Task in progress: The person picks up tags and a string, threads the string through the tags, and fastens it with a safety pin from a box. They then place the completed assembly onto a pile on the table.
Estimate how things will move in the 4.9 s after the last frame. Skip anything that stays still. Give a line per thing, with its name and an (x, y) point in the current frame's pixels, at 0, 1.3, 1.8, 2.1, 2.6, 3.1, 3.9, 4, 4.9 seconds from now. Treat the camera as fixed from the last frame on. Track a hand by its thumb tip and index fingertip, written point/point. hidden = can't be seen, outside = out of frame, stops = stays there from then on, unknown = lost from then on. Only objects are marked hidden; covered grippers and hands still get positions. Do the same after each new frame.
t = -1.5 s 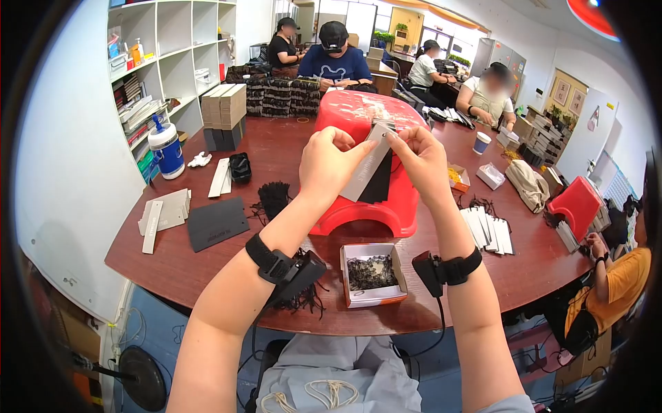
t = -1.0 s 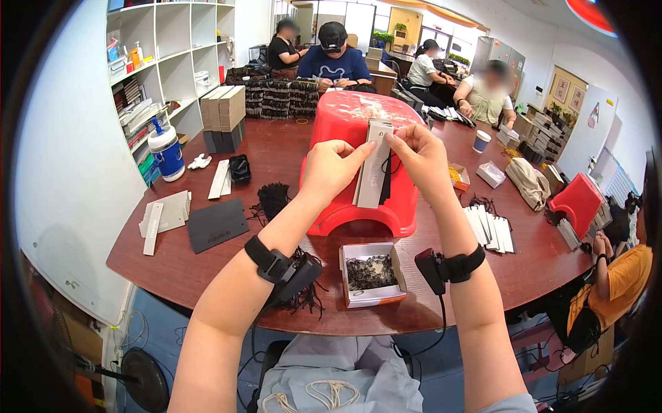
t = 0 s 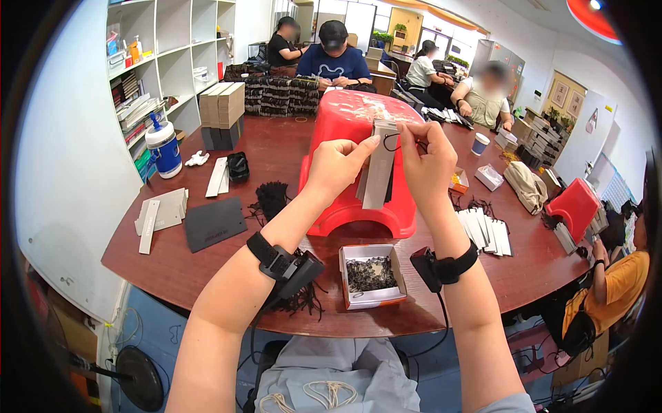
gray and black paper tag set: (380, 167) (377, 167) (377, 159) (369, 157) (363, 170) (384, 164) (375, 191) (375, 191) (367, 302)
black string: (391, 142) (389, 151) (393, 154) (393, 155) (393, 157) (399, 161) (393, 164) (395, 165) (433, 242)
left hand: (375, 141)/(367, 164) (372, 145)/(355, 147) (378, 183)/(355, 176) (364, 181)/(344, 169) (366, 180)/(364, 176) (382, 165)/(390, 147) (373, 194)/(384, 180) (373, 194)/(384, 179) (369, 300)/(376, 275)
right hand: (402, 129)/(410, 134) (389, 169)/(395, 170) (394, 173)/(394, 169) (396, 171)/(391, 169) (393, 174)/(392, 174) (408, 167)/(389, 169) (394, 138)/(383, 148) (400, 137)/(390, 148) (475, 207)/(458, 216)

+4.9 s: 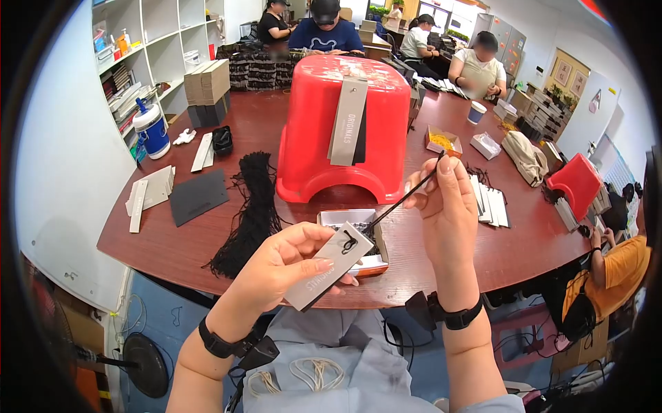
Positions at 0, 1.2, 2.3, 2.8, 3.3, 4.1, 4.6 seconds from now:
gray and black paper tag set: (329, 266) (345, 302) (349, 305) (339, 290) (326, 302) (351, 253) (453, 206)
black string: (403, 199) (411, 219) (395, 248) (384, 289) (388, 263) (337, 208) (430, 180)
left hand: (330, 263)/(341, 237) (348, 297)/(362, 275) (350, 303)/(361, 286) (328, 296)/(343, 268) (320, 307)/(319, 260) (348, 244)/(349, 221) (307, 259)/(312, 244)
right hand: (450, 160)/(432, 170) (459, 210)/(475, 143) (398, 262)/(405, 266) (438, 300)/(440, 299) (424, 224)/(419, 221) (370, 279)/(376, 287) (457, 215)/(465, 216)

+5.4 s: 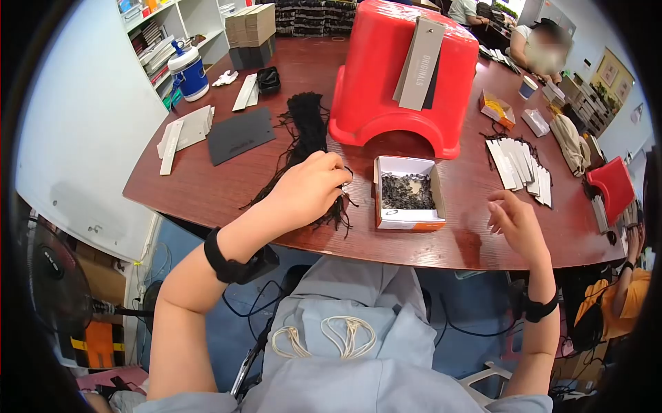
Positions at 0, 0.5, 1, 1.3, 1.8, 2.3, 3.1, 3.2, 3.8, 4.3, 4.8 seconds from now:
black string: (345, 186) (370, 195) (400, 210) (393, 231) (394, 218) (394, 221) (393, 225) (390, 221) (315, 201) (381, 282) (405, 261)
small black safety pin: hidden hidden (413, 178) (425, 177) (432, 179) (428, 182) (384, 211) (372, 215) hidden hidden hidden
left hand: (338, 190)/(346, 180) (371, 201)/(371, 194) (401, 194)/(400, 188) (405, 197)/(406, 189) (412, 200)/(412, 196) (411, 203)/(412, 198) (378, 217)/(378, 213) (363, 223)/(365, 218) (240, 180)/(247, 176) (348, 279)/(358, 271) (400, 249)/(415, 259)
right hand: (493, 206)/(493, 202) (443, 207)/(442, 193) (424, 184)/(420, 179) (434, 177)/(430, 176) (438, 181)/(437, 182) (434, 186)/(434, 186) (418, 252)/(406, 239) (410, 257)/(396, 242) (359, 231)/(353, 208) (427, 210)/(408, 230) (401, 271)/(387, 296)

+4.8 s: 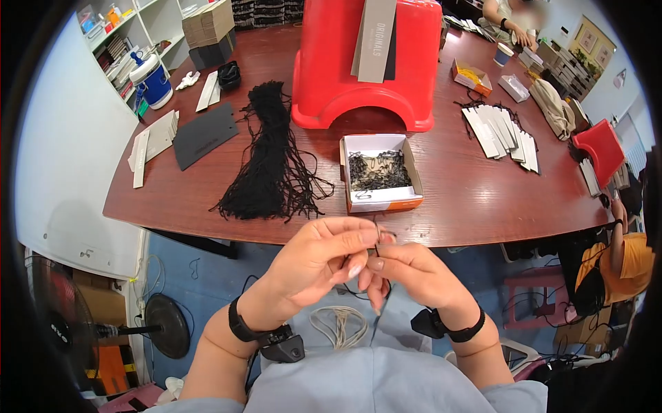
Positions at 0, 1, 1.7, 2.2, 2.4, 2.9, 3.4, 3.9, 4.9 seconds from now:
black string: (376, 248) (409, 256) (399, 218) (404, 219) (403, 220) (408, 228) (405, 218) (402, 218) (403, 229)
left hand: (368, 236)/(387, 245) (399, 258)/(404, 253) (383, 229)/(385, 225) (388, 226)/(392, 224) (387, 227)/(391, 222) (388, 231)/(393, 226) (380, 222)/(385, 217) (376, 221)/(381, 216) (383, 230)/(396, 216)
right hand: (374, 259)/(363, 286) (403, 243)/(395, 238) (424, 210)/(404, 197) (420, 223)/(415, 218) (417, 221)/(412, 214) (419, 218)/(405, 207) (413, 231)/(410, 201) (406, 232)/(418, 200) (422, 222)/(425, 214)

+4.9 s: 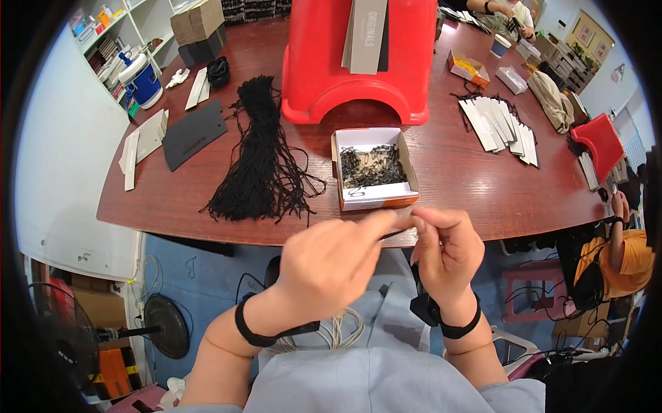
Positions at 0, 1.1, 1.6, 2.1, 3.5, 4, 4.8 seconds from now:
black string: (397, 231) (376, 221) (393, 222) (395, 225) (385, 246) (398, 202) (416, 128)
left hand: (376, 233)/(390, 218) (379, 228)/(377, 212) (380, 226)/(387, 216) (377, 226)/(380, 215) (368, 245)/(368, 244) (356, 246)/(372, 230) (380, 34)/(348, 0)
right hand: (418, 222)/(421, 214) (394, 231)/(407, 201) (400, 231)/(404, 216) (402, 228)/(391, 215) (406, 254)/(411, 252) (427, 250)/(423, 218) (440, 127)/(427, 158)

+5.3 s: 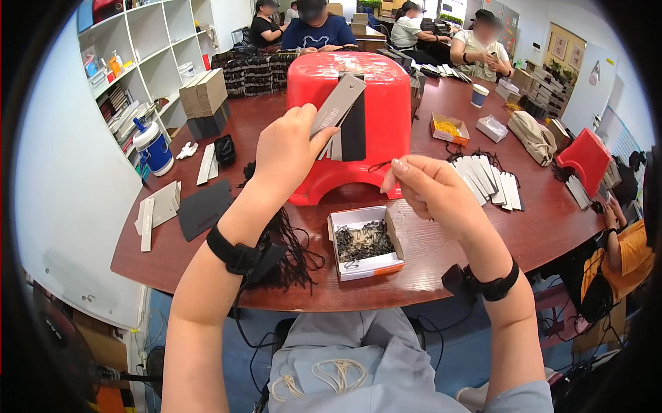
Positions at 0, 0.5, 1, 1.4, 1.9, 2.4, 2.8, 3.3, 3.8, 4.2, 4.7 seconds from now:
black string: (380, 165) (364, 93) (360, 96) (363, 104) (381, 121) (355, 146) (360, 189) (359, 227) (393, 222) (410, 237) (416, 231)
gray and black paper tag set: (334, 112) (345, 126) (345, 126) (354, 128) (344, 147) (336, 177) (339, 233) (334, 263) (345, 283) (340, 289) (329, 283)
left hand: (335, 130)/(309, 126) (335, 127)/(330, 138) (334, 125)/(335, 131) (346, 107)/(351, 101) (345, 127)/(352, 111) (338, 150)/(343, 136) (339, 196)/(344, 182) (337, 241)/(342, 230) (349, 270)/(357, 223) (343, 278)/(364, 238) (329, 268)/(341, 242)
right hand: (399, 161)/(389, 192) (387, 97)/(368, 120) (373, 107)/(366, 126) (371, 123)/(367, 137) (386, 85)/(373, 109) (386, 82)/(379, 92) (383, 203)/(355, 144) (456, 204)/(461, 210) (451, 193)/(450, 193) (469, 203)/(472, 202) (489, 210)/(500, 210)

